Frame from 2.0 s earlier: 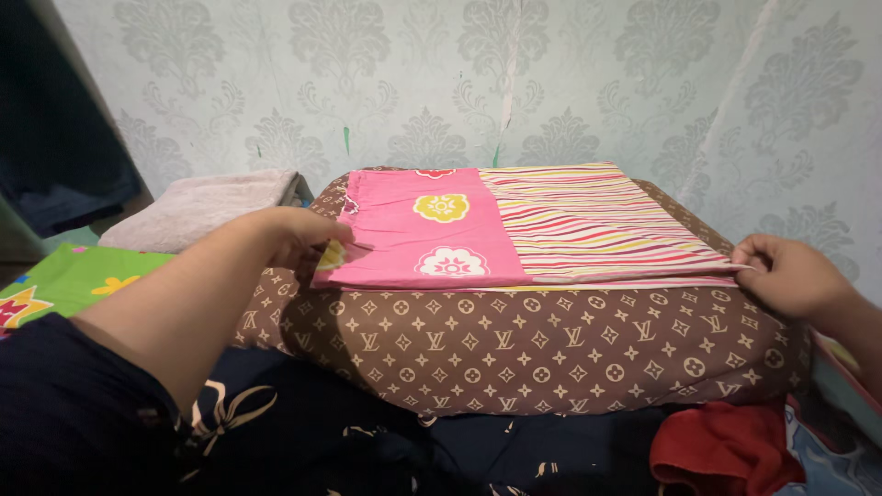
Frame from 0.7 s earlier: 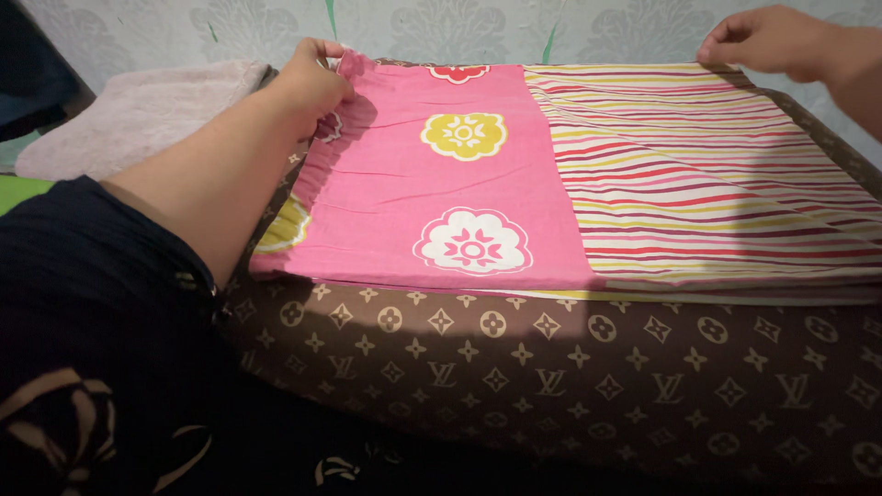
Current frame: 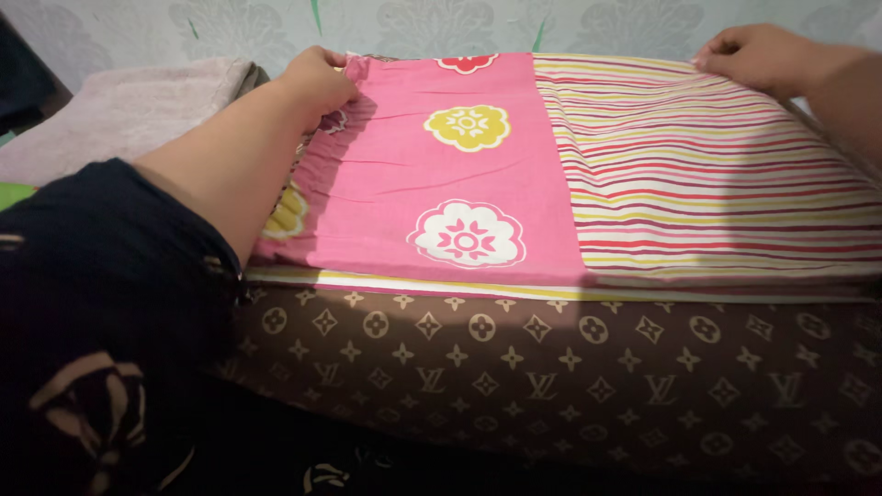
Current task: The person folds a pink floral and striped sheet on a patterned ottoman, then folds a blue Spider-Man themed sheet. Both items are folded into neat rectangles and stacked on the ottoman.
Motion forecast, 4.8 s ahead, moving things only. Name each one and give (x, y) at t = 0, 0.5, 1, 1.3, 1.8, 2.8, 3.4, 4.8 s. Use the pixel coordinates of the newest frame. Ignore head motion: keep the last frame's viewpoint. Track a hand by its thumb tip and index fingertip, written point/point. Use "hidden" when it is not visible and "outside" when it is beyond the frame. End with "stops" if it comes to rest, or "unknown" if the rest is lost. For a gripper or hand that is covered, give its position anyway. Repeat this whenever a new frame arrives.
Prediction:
pink floral and striped sheet: (558, 165) (564, 164) (562, 160) (567, 162) (567, 171) (566, 180) (561, 167) (540, 170)
left hand: (361, 93)/(347, 64) (350, 175)/(312, 132) (333, 227)/(295, 249) (324, 231)/(307, 242) (307, 238)/(292, 254) (292, 230)/(221, 184) (598, 246)/(570, 179) (465, 201)/(429, 172)
right hand: (703, 63)/(707, 58) (751, 188)/(747, 151) (867, 267)/(869, 242) outside outside outside (579, 198)/(561, 165) (705, 178)/(713, 170)

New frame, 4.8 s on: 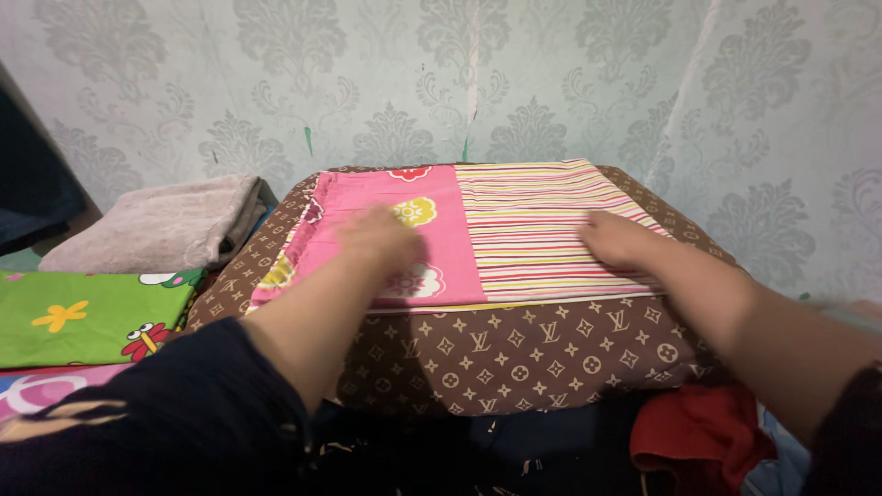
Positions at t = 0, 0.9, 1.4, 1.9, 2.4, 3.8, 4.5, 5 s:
left hand: (411, 253)/(385, 236) (394, 210)/(366, 195) (426, 212)/(422, 208) (446, 196)/(427, 177) (392, 189)/(369, 175) (365, 205)/(352, 192) (326, 255)/(289, 222) (285, 276)/(266, 267)
right hand: (580, 229)/(589, 224) (550, 208)/(552, 194) (529, 188)/(533, 183) (476, 191)/(476, 180) (545, 175)/(549, 167) (596, 199)/(612, 195) (639, 250)/(656, 227) (437, 257)/(464, 231)

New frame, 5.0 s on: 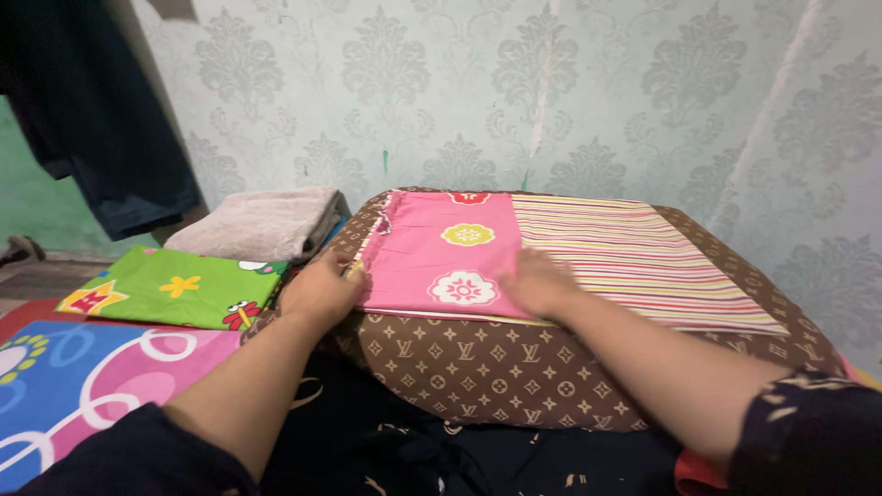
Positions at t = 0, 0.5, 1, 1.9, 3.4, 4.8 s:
pink floral and striped sheet: (526, 254) (522, 255) (530, 262) (527, 256) (533, 259) (545, 261)
left hand: (364, 271)/(347, 261) (359, 275)/(341, 261) (366, 278)/(350, 264) (357, 278)/(346, 265) (354, 274)/(353, 263) (369, 293)/(367, 297)
right hand: (496, 272)/(523, 251) (446, 289)/(454, 262) (697, 299)/(707, 283) (537, 264)/(543, 244) (626, 217)/(638, 215) (783, 295)/(783, 298)

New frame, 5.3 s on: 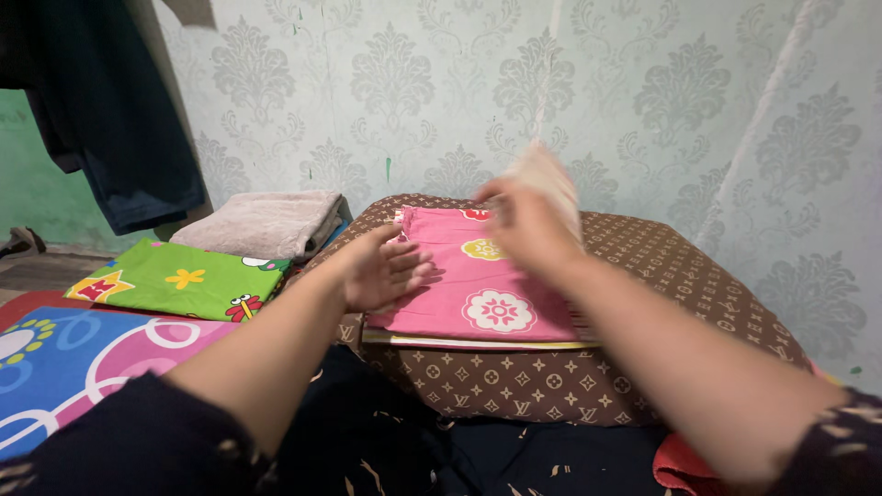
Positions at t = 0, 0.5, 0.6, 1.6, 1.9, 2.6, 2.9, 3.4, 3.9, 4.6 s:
pink floral and striped sheet: (496, 276) (482, 265) (485, 267) (465, 274) (461, 278) (399, 264) (398, 267) (400, 267) (474, 250) (528, 272)
left hand: (398, 227)/(418, 247) (421, 219)/(433, 231) (422, 212)/(432, 222) (404, 264)/(391, 269) (400, 276)/(399, 273) (444, 369)/(420, 294) (416, 362)/(415, 296) (411, 365)/(415, 297) (442, 327)/(473, 290) (432, 330)/(434, 320)
right hand: (493, 227)/(484, 208) (403, 308)/(396, 294) (405, 307)/(396, 293) (554, 318)/(558, 286) (545, 329)/(534, 306) (532, 215)/(530, 216) (520, 225)/(519, 222) (521, 200)/(518, 229) (607, 226)/(616, 239) (678, 288)/(689, 309)

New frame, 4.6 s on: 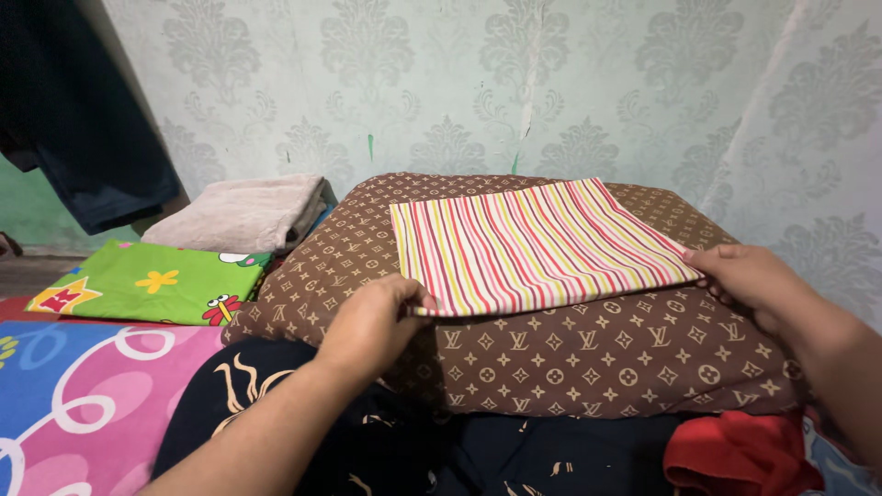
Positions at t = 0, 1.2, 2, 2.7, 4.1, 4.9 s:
pink floral and striped sheet: (524, 251) (524, 254) (503, 256) (521, 259) (516, 252) (530, 265)
left hand: (422, 320)/(424, 309) (518, 268)/(494, 239) (449, 252)/(423, 229) (513, 235)/(500, 214) (414, 242)/(382, 213) (426, 281)/(410, 254)
right hand: (684, 257)/(696, 278) (656, 214)/(660, 204) (596, 257)/(603, 236) (498, 224)/(488, 216) (609, 229)/(621, 212) (617, 292)/(621, 265)

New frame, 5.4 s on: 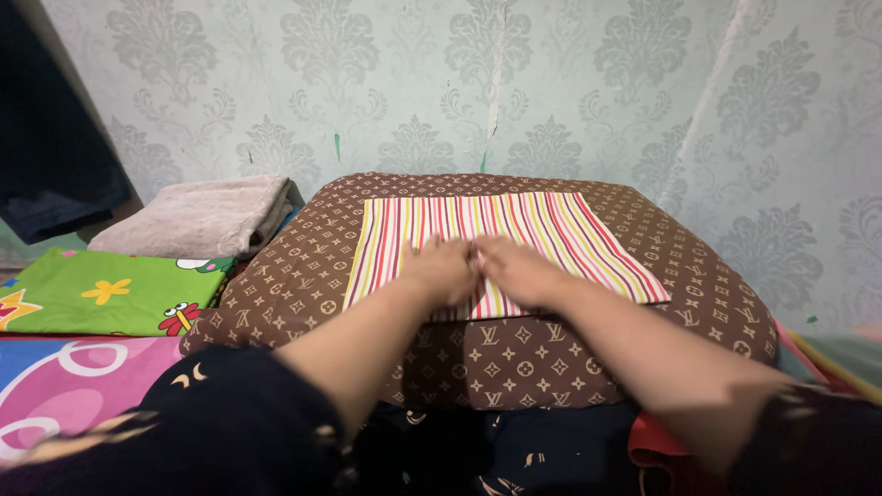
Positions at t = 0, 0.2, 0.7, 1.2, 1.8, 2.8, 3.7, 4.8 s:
pink floral and striped sheet: (493, 249) (493, 257) (493, 255) (493, 262) (486, 265) (491, 262) (529, 269) (477, 272)
left hand: (473, 258)/(461, 235) (465, 263)/(446, 236) (404, 249)/(376, 221) (475, 237)/(455, 212) (419, 215)/(393, 203) (371, 289)/(355, 279) (489, 198)/(494, 213) (405, 200)/(453, 192)
right hand: (482, 257)/(483, 243) (490, 266)/(501, 238) (572, 248)/(593, 233) (484, 235)/(484, 217) (551, 216)/(575, 200) (636, 258)/(622, 255) (667, 256)/(624, 246) (493, 283)/(479, 279)

